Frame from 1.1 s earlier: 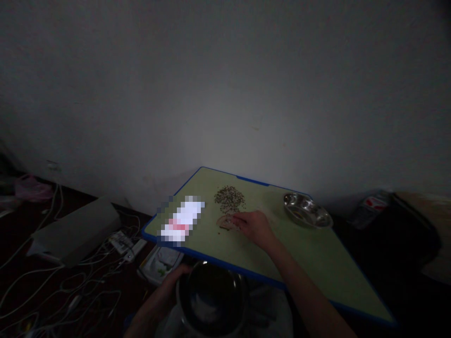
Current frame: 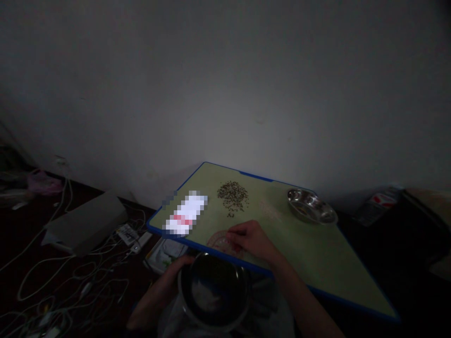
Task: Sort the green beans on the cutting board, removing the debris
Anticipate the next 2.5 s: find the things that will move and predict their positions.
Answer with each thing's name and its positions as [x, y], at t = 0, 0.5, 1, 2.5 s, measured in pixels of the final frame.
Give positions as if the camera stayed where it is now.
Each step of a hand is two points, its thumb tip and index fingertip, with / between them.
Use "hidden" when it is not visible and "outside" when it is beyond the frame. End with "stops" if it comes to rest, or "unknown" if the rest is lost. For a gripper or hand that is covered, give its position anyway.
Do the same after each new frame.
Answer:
clear plastic protractor: [223, 243] [239, 234] [251, 223] [237, 220]
right hand: [228, 236]/[229, 248] [246, 230]/[243, 236] [255, 215]/[251, 220] [243, 213]/[241, 219]

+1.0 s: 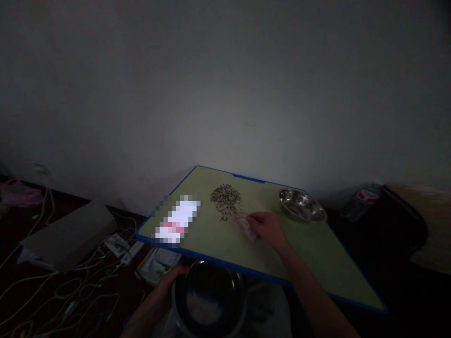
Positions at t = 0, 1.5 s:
clear plastic protractor: [245, 226] [231, 223]
right hand: [248, 218]/[245, 223] [237, 216]/[235, 222]

